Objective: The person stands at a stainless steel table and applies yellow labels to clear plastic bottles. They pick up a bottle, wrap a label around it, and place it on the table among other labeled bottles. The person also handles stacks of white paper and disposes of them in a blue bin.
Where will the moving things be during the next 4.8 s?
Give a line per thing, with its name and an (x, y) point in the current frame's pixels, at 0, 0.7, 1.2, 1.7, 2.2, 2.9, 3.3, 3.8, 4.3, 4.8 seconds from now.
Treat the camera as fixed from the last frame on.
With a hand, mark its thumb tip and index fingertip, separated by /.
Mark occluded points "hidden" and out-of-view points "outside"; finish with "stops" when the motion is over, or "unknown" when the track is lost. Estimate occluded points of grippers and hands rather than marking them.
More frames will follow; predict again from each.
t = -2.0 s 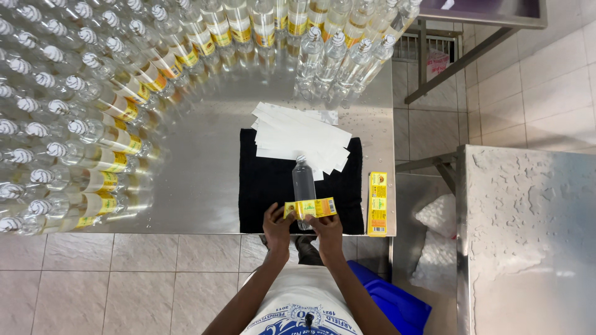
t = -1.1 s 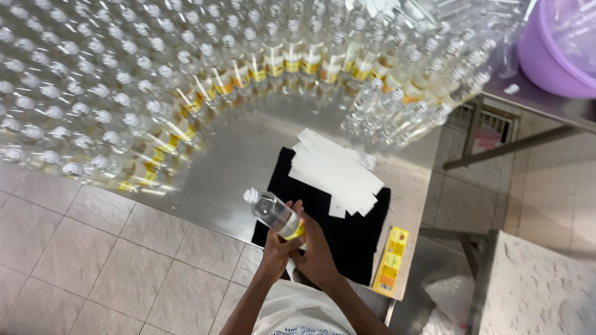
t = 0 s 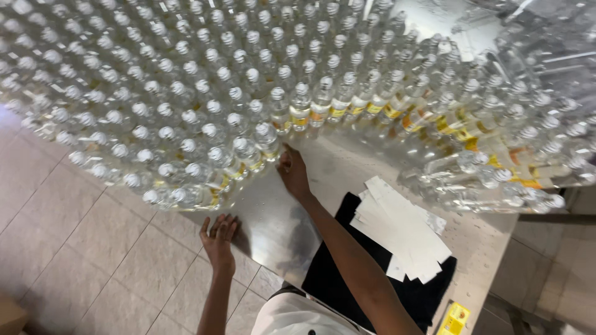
clear plastic bottle: (524, 200) (522, 205) (413, 282) (382, 279) (386, 284) stops
yellow label: (453, 321) (453, 321) (453, 321) (453, 321) outside (444, 324) (403, 300) (406, 301) (404, 305) (401, 308)
left hand: (225, 225)/(208, 221) (320, 246)/(315, 232) (356, 285)/(351, 271) (378, 310)/(376, 286) (383, 307)/(378, 283) outside/(438, 331) (408, 328)/(412, 304) (397, 293)/(398, 293) (401, 299)/(405, 294) (387, 294)/(391, 284)
right hand: (274, 160)/(281, 137) (506, 210)/(544, 198) (413, 284)/(430, 297) (424, 297)/(427, 290) (465, 321)/(472, 317) (456, 330)/(463, 331) (419, 302)/(417, 299) (400, 312)/(415, 297) (404, 315)/(411, 299) (425, 306)/(423, 311)

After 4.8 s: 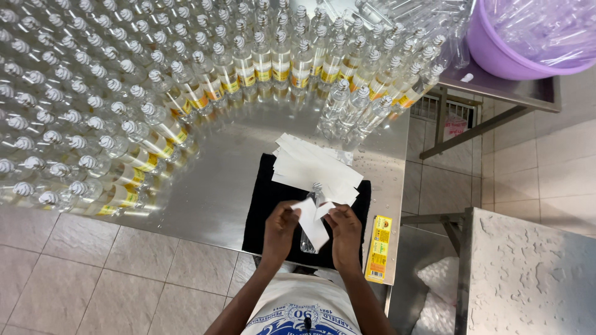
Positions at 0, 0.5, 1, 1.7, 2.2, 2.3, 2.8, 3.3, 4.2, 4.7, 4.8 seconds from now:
yellow label: (315, 222) (297, 218) (314, 210) (372, 202) (389, 212) (368, 205) (304, 202) (313, 226) (312, 234) stops
white backing paper strip: hidden hidden hidden (323, 181) (317, 168) (318, 169) hidden hidden hidden hidden hidden
left hand: (299, 215)/(302, 206) (288, 211)/(280, 191) (309, 224)/(310, 206) (304, 177)/(307, 177) (306, 163)/(291, 150) (318, 197)/(318, 181) (297, 210)/(296, 203) (303, 230)/(301, 236) (305, 237)/(299, 244) stops
right hand: (333, 213)/(332, 218) (323, 212)/(320, 204) (321, 215)/(315, 210) (390, 221)/(389, 217) (401, 224)/(397, 218) (379, 219)/(377, 214) (308, 231)/(307, 220) (327, 236)/(327, 242) (325, 240)/(324, 246) (320, 237)/(320, 243) (311, 240)/(321, 240)

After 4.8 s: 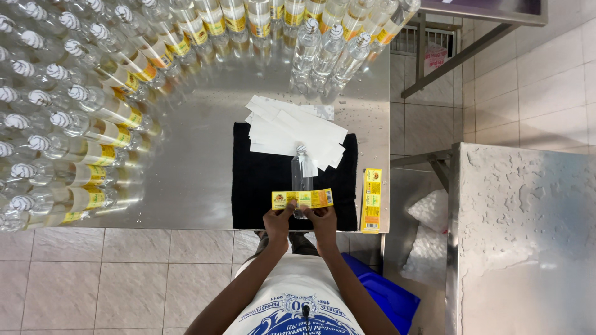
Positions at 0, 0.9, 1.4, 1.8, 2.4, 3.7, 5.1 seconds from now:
clear plastic bottle: (303, 183) (225, 185) (199, 202) (169, 129) (123, 87) (109, 94) (108, 99)
yellow label: (302, 199) (252, 192) (215, 207) (166, 140) (126, 103) (115, 108) (119, 110)
left hand: (299, 202)/(293, 209) (259, 201)/(250, 180) (233, 216)/(222, 190) (190, 219)/(164, 200) (99, 199)/(39, 230) (100, 199)/(24, 226) (163, 288)/(134, 288)
right hand: (301, 208)/(312, 205) (262, 218)/(294, 181) (219, 224)/(215, 189) (160, 152)/(170, 116) (121, 114)/(126, 80) (109, 137)/(117, 86) unknown

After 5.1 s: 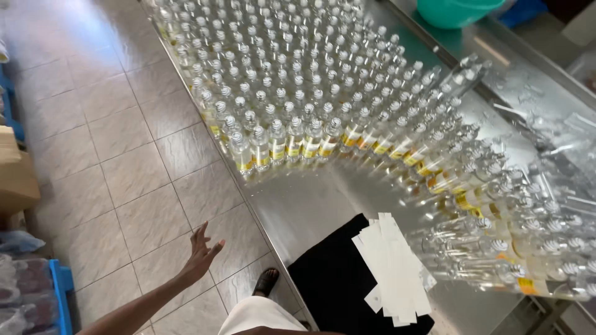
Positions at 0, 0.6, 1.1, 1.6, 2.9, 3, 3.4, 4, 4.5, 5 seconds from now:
clear plastic bottle: (453, 230) (453, 230) (453, 230) (458, 214) (354, 296) stops
yellow label: outside outside outside outside outside outside outside outside outside (362, 322)
left hand: (222, 247)/(207, 226) (283, 276)/(287, 260) (454, 254)/(466, 212) (479, 240)/(467, 211) (370, 303)/(361, 264) (372, 304)/(367, 268) outside/(387, 317) outside outside (356, 303)/(360, 303)

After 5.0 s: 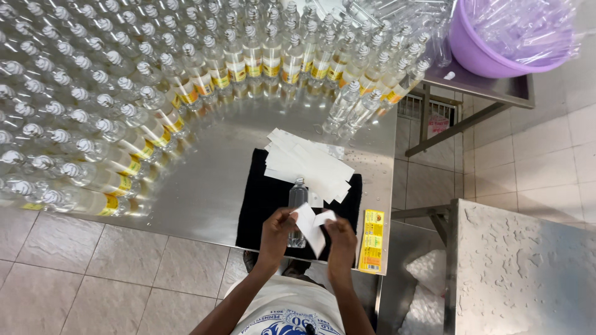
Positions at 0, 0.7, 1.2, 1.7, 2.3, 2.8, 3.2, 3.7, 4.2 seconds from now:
yellow label: (312, 227) (292, 222) (331, 200) (383, 196) (357, 199) (304, 193) (300, 215) (295, 225) (297, 227)
white backing paper strip: hidden hidden hidden (330, 174) (313, 164) hidden hidden hidden hidden
left hand: (297, 220)/(301, 216) (287, 209)/(283, 197) (321, 205)/(333, 200) (307, 156)/(312, 171) (341, 222)/(339, 207) (292, 211)/(294, 207) (284, 221)/(285, 220) (279, 231)/(277, 232) (280, 234)/(278, 233)
right hand: (327, 227)/(327, 224) (314, 216)/(312, 216) (333, 213)/(327, 208) (401, 225)/(400, 223) (371, 214)/(365, 212) (292, 224)/(292, 208) (319, 227)/(317, 236) (310, 233)/(310, 237) (312, 236)/(313, 238)

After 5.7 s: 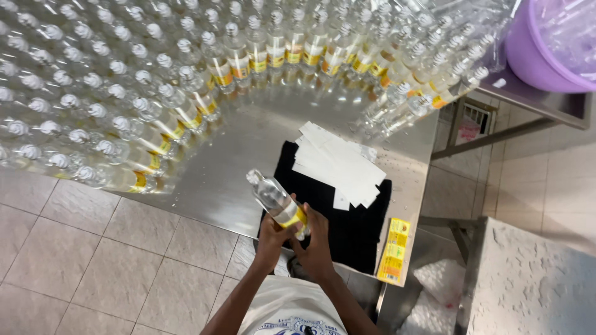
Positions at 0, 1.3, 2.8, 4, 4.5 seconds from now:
clear plastic bottle: (277, 202) (215, 77) hidden hidden hidden
clear plastic bottle: (407, 114) (407, 114) (337, 214) (344, 221) (344, 221)
yellow label: (291, 217) (218, 90) hidden hidden hidden
yellow label: (394, 250) (394, 250) (396, 248) (351, 224) (350, 228)
left hand: (304, 231)/(296, 201) (207, 231)/(195, 216) (336, 247)/(337, 230) (343, 218)/(343, 216) (340, 226)/(344, 221)
right hand: (293, 238)/(307, 210) (251, 107)/(259, 87) (402, 252)/(410, 254) (343, 246)/(353, 232) (345, 234)/(352, 221)

